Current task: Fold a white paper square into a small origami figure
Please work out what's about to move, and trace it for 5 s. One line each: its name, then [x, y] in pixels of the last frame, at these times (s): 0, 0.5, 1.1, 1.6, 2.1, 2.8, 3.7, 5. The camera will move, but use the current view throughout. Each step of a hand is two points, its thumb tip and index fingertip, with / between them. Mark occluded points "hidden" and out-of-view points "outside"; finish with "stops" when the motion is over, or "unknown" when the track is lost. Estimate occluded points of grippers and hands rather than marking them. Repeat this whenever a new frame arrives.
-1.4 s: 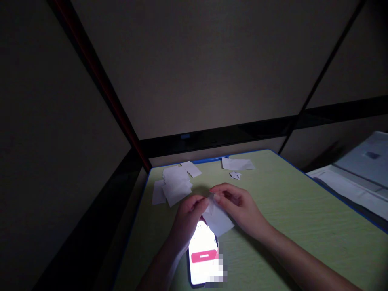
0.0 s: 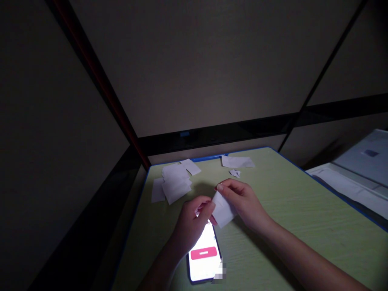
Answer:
white paper square: [222, 210] [209, 210] [212, 208] [212, 206] [208, 200] [211, 201] [208, 198] [208, 211]
left hand: [215, 205]/[218, 210] [201, 197]/[205, 199] [207, 203]/[209, 207] [205, 202]/[209, 205] [201, 198]/[203, 198] [205, 201]/[206, 195] [198, 196]/[197, 196] [201, 192]/[214, 197]
right hand: [217, 187]/[219, 194] [214, 193]/[211, 190] [215, 196]/[212, 192] [216, 191]/[214, 194] [218, 188]/[217, 193] [221, 185]/[222, 194] [219, 184]/[220, 194] [216, 191]/[212, 192]

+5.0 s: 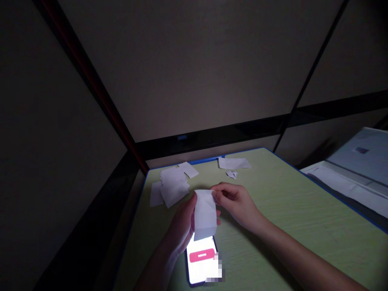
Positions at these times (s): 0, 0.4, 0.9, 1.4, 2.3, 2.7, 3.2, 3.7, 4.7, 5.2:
white paper square: [206, 213] [213, 217] [212, 216] [213, 214] [214, 216] [215, 215] [215, 216] [214, 210] [215, 206] [215, 207]
left hand: [198, 195]/[211, 199] [210, 205]/[212, 211] [209, 203]/[212, 210] [210, 204]/[208, 216] [212, 206]/[209, 219] [213, 207]/[212, 220] [211, 206]/[211, 217] [205, 201]/[206, 213] [206, 204]/[208, 211] [206, 204]/[207, 209]
right hand: [213, 193]/[209, 194] [213, 193]/[208, 194] [209, 196]/[207, 192] [212, 192]/[210, 193] [213, 193]/[212, 195] [217, 191]/[215, 195] [212, 192]/[210, 197] [216, 187]/[214, 192] [210, 195]/[212, 201] [209, 202]/[210, 205]

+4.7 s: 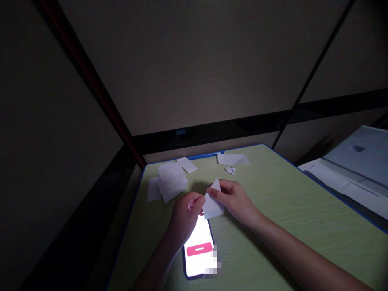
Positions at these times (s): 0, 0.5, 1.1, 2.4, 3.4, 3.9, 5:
white paper square: [213, 201] [213, 202] [213, 206] [215, 210] [214, 202] [213, 203] [210, 208]
right hand: [208, 191]/[210, 196] [207, 197]/[208, 200] [210, 190]/[212, 198] [216, 184]/[212, 189] [209, 192]/[209, 196] [209, 189]/[210, 195] [206, 195]/[207, 198]

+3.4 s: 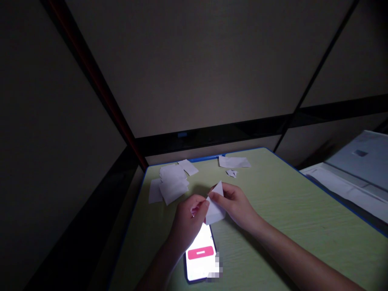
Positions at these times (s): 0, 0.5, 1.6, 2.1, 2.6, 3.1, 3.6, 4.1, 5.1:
white paper square: [215, 205] [214, 205] [211, 211] [213, 210] [214, 209] [214, 210] [211, 207] [211, 204] [207, 196]
left hand: [208, 203]/[208, 209] [207, 201]/[208, 208] [206, 202]/[206, 209] [207, 201]/[208, 208] [208, 202]/[207, 210] [208, 202]/[206, 212] [204, 199]/[202, 210] [204, 200]/[202, 212] [200, 196]/[200, 200]
right hand: [210, 194]/[211, 199] [211, 192]/[211, 198] [207, 197]/[209, 201] [208, 195]/[210, 200] [214, 187]/[210, 195] [217, 184]/[212, 190] [208, 194]/[210, 203] [210, 192]/[210, 202] [213, 189]/[215, 200]

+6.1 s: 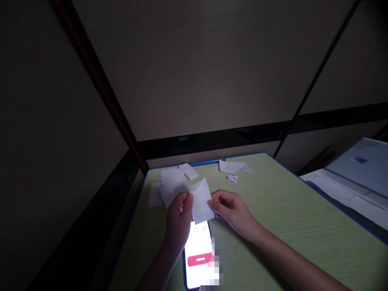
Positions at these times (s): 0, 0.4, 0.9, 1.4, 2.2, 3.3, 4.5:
white paper square: [202, 201] [198, 205] [197, 200] [199, 200] [205, 209] [205, 207] [205, 211]
left hand: [192, 196]/[193, 207] [192, 196]/[187, 207] [189, 197]/[190, 201] [188, 195]/[187, 194] [199, 203]/[199, 196] [199, 201]/[199, 202] [197, 201]/[200, 206]
right hand: [208, 201]/[213, 209] [205, 208]/[212, 215] [208, 202]/[214, 208] [213, 198]/[216, 201] [209, 203]/[210, 204] [209, 204]/[213, 203] [209, 205]/[210, 205]

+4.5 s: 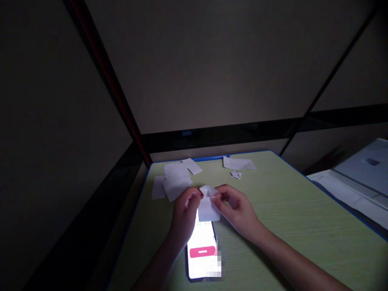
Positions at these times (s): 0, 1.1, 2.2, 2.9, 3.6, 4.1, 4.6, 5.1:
white paper square: [208, 205] [211, 213] [212, 211] [209, 208] [209, 206] stops
left hand: [200, 195]/[203, 200] [206, 201]/[208, 201] [207, 200]/[210, 200] [205, 196]/[206, 195] [206, 196]/[208, 197] [208, 199]/[209, 199] stops

